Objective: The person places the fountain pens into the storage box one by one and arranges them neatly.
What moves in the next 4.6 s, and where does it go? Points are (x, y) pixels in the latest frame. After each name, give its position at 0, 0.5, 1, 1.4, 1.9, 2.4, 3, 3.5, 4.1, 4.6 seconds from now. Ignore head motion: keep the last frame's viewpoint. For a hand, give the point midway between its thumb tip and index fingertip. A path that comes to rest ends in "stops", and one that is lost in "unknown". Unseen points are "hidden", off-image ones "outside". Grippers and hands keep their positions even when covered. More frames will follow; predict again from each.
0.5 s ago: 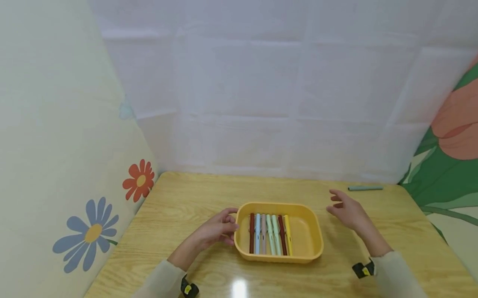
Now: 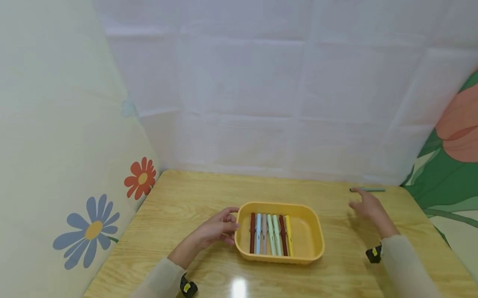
gray-blue fountain pen: (367, 190) (367, 190) (367, 191) (362, 200) (359, 199) (349, 205) (341, 209) (326, 220) (312, 228) (301, 233)
right hand: (334, 194) (343, 190) (346, 194) (345, 199) (338, 194) (331, 196) (324, 204) (311, 212) (295, 220) (284, 225)

